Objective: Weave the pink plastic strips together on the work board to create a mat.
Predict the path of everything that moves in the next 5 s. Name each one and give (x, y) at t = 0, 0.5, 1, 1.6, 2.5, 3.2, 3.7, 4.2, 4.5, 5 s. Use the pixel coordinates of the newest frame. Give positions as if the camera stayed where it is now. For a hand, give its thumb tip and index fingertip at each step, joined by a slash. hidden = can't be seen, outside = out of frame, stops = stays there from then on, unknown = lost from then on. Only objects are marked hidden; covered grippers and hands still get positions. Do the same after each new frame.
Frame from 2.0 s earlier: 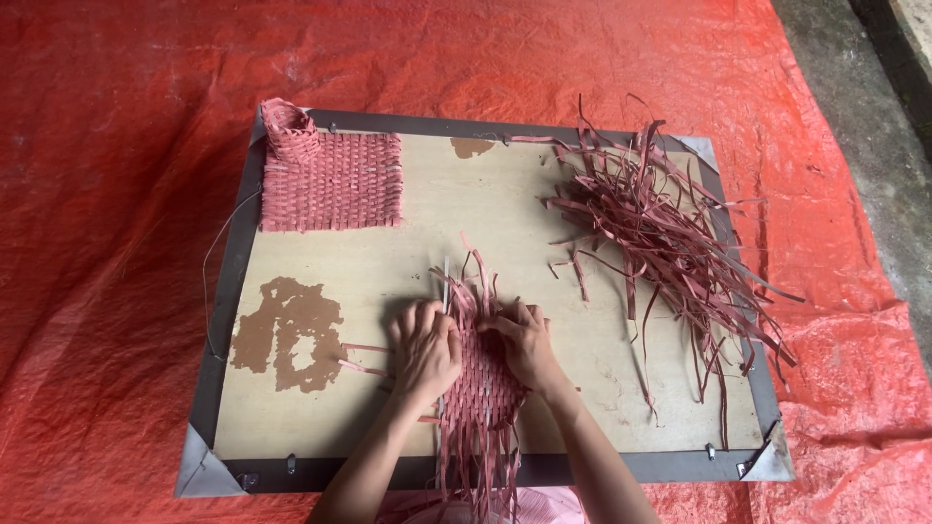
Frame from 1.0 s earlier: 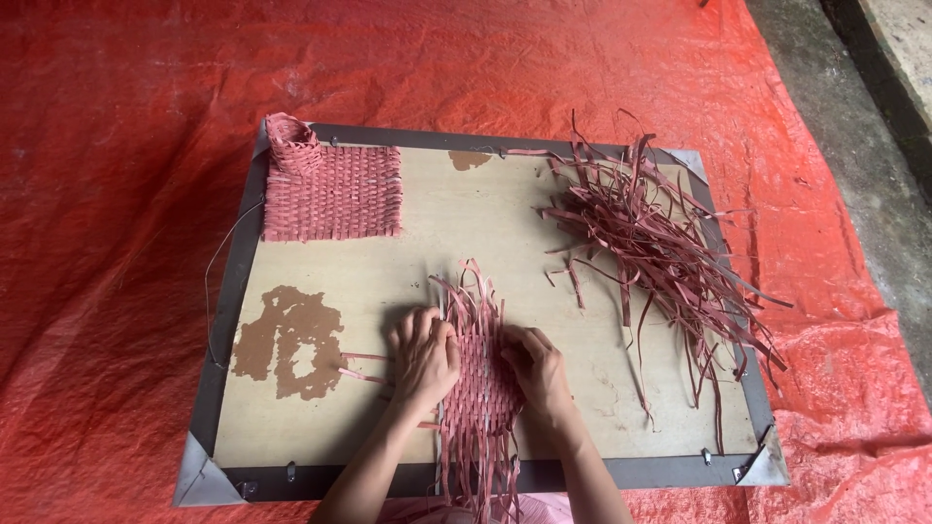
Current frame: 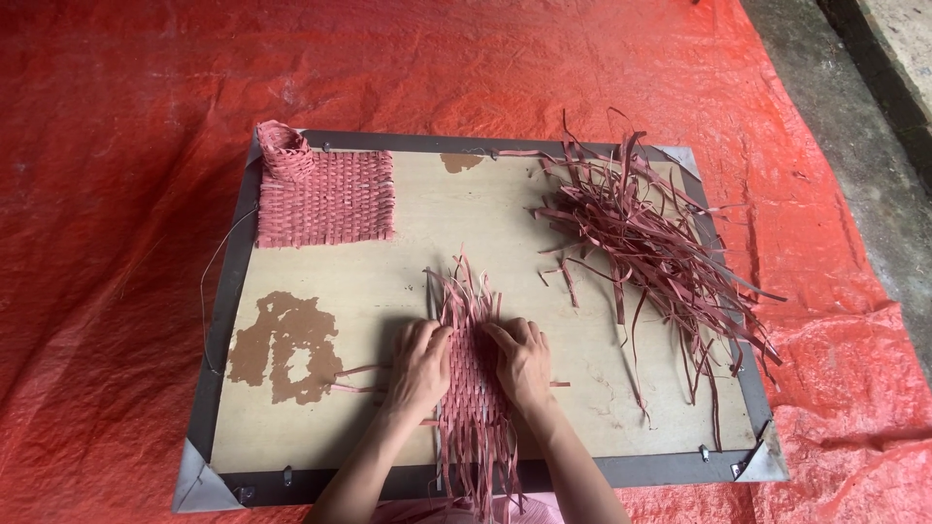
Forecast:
left hand: (442, 343)/(450, 335) (445, 344)/(450, 337) (433, 347)/(448, 335) (429, 354)/(445, 339) (440, 340)/(446, 335) (438, 347)/(445, 337) (458, 347)/(448, 347) (463, 351)/(459, 335) (465, 355)/(461, 337) (466, 357)/(469, 339)
right hand: (499, 339)/(484, 332) (490, 343)/(469, 333) (473, 359)/(461, 337) (455, 378)/(459, 336) (484, 342)/(476, 332) (474, 347)/(467, 326) (500, 338)/(489, 325) (495, 338)/(486, 329) (493, 341)/(489, 325) (497, 346)/(500, 328)

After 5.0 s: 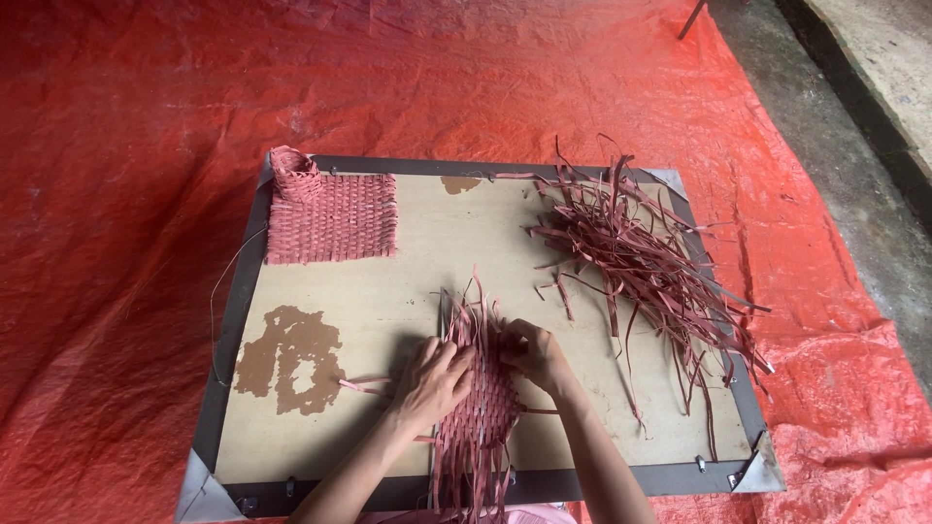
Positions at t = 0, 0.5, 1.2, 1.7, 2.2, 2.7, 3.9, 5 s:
right hand: (499, 360)/(502, 342) (507, 356)/(504, 351) (505, 364)/(497, 358) (503, 364)/(489, 355) (499, 367)/(489, 358) (504, 356)/(498, 358) (488, 371)/(478, 341) (527, 381)/(507, 359)

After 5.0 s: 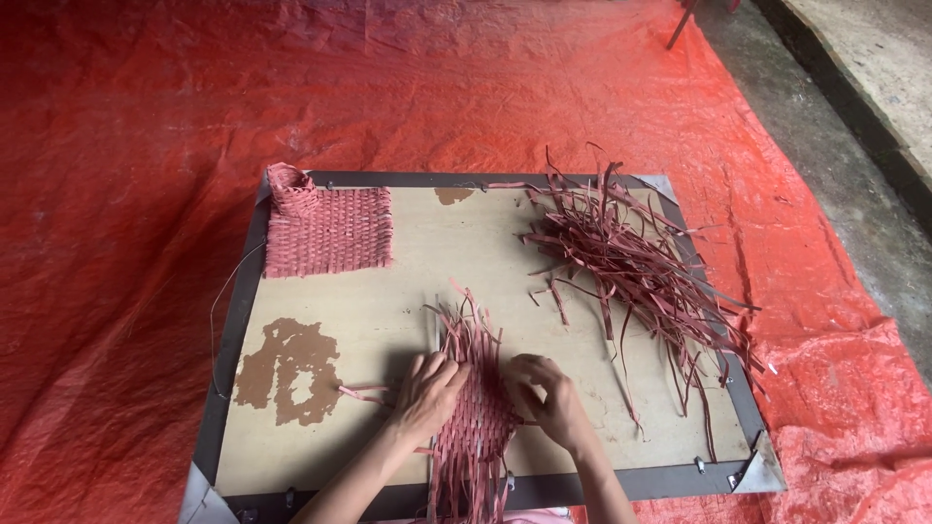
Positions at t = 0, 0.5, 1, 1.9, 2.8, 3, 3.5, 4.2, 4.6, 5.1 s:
left hand: (449, 380)/(465, 363) (452, 382)/(468, 363) (453, 380)/(470, 362) (427, 357)/(439, 338) (443, 348)/(441, 328) (444, 347)/(440, 326) (443, 345)/(440, 327) (447, 348)/(441, 328) (446, 349)/(437, 328) (442, 345)/(433, 328)
right hand: (524, 390)/(503, 368) (498, 384)/(499, 359) (504, 392)/(500, 383) (468, 384)/(466, 359) (469, 388)/(457, 359) (473, 378)/(455, 358) (458, 354)/(446, 354) stops

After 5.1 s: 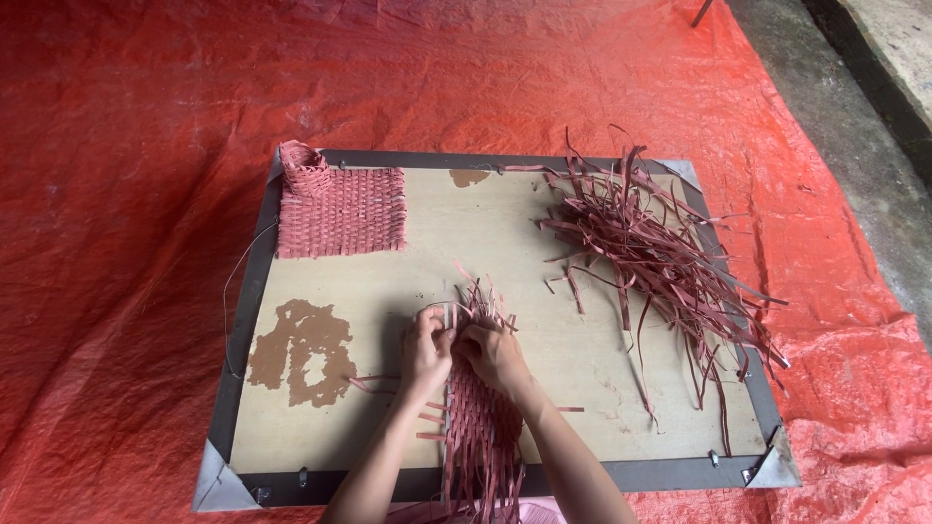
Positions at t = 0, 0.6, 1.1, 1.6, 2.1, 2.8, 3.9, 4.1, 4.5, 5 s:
left hand: (451, 332)/(441, 315) (453, 333)/(442, 312) (458, 336)/(451, 333) (456, 338)/(448, 338) (452, 335)/(451, 336) (453, 335)/(449, 322) (462, 342)/(455, 342) stops

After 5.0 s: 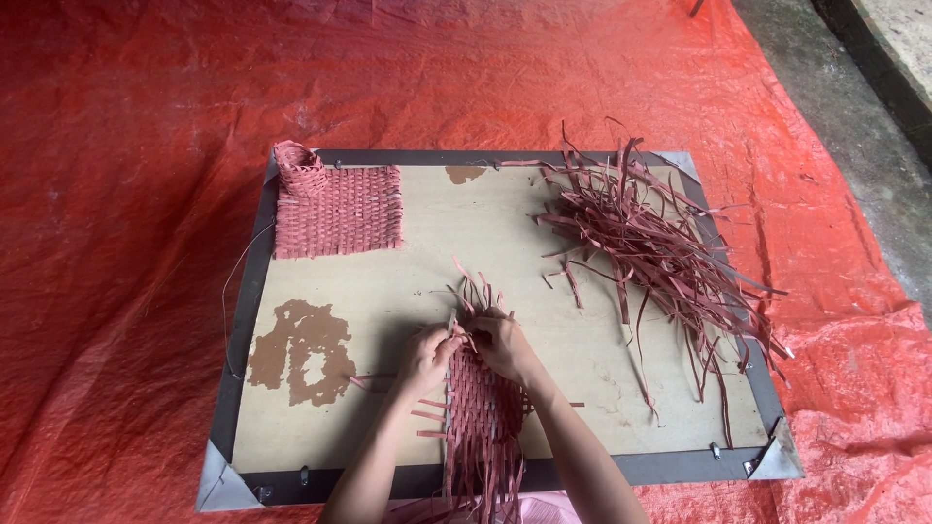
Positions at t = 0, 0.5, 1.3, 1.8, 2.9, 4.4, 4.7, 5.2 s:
left hand: (464, 336)/(460, 339) (462, 334)/(458, 339) (455, 338)/(451, 343) (434, 365)/(436, 331) (444, 357)/(449, 336) (440, 350)/(445, 331) (440, 350)/(447, 338) (442, 352)/(451, 340)
right hand: (475, 335)/(469, 334) (469, 345)/(466, 341) (460, 363)/(458, 353) (462, 353)/(457, 336) (456, 350)/(460, 344) (466, 361)/(465, 329) (464, 355)/(459, 345) (464, 358)/(455, 346)

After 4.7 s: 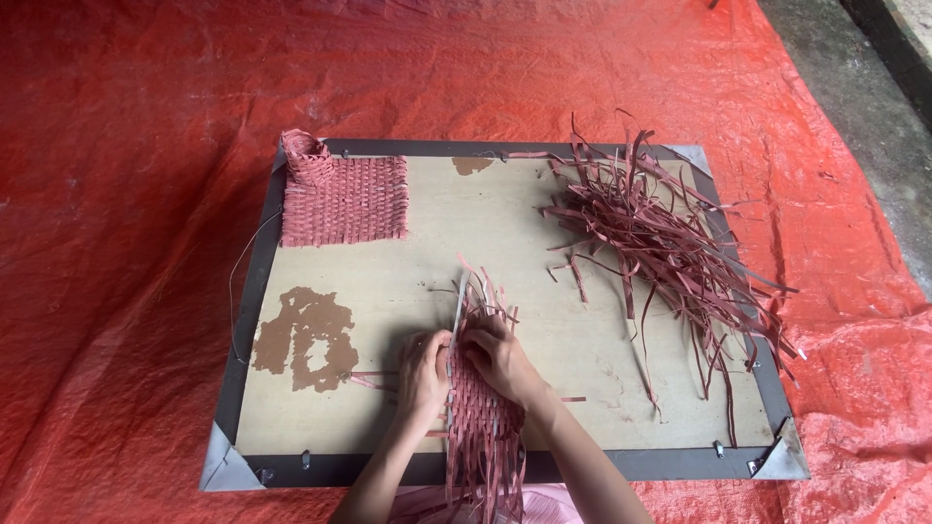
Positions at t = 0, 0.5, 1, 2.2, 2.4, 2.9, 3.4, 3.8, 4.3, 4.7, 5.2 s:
left hand: (443, 346)/(451, 334) (446, 348)/(454, 336) (444, 355)/(457, 342) (446, 362)/(454, 338) (446, 360)/(454, 343) (446, 360)/(454, 334) (453, 352)/(455, 339) (469, 373)/(458, 340) (481, 367)/(460, 340) stops
right hand: (467, 352)/(463, 342) (467, 355)/(458, 342) (473, 356)/(471, 344) (477, 347)/(479, 345) (475, 346)/(477, 343) (481, 347)/(468, 335) (479, 351)/(467, 337) (483, 365)/(489, 336) (484, 363)/(497, 341) (490, 361)/(504, 342) (566, 337)/(559, 332)

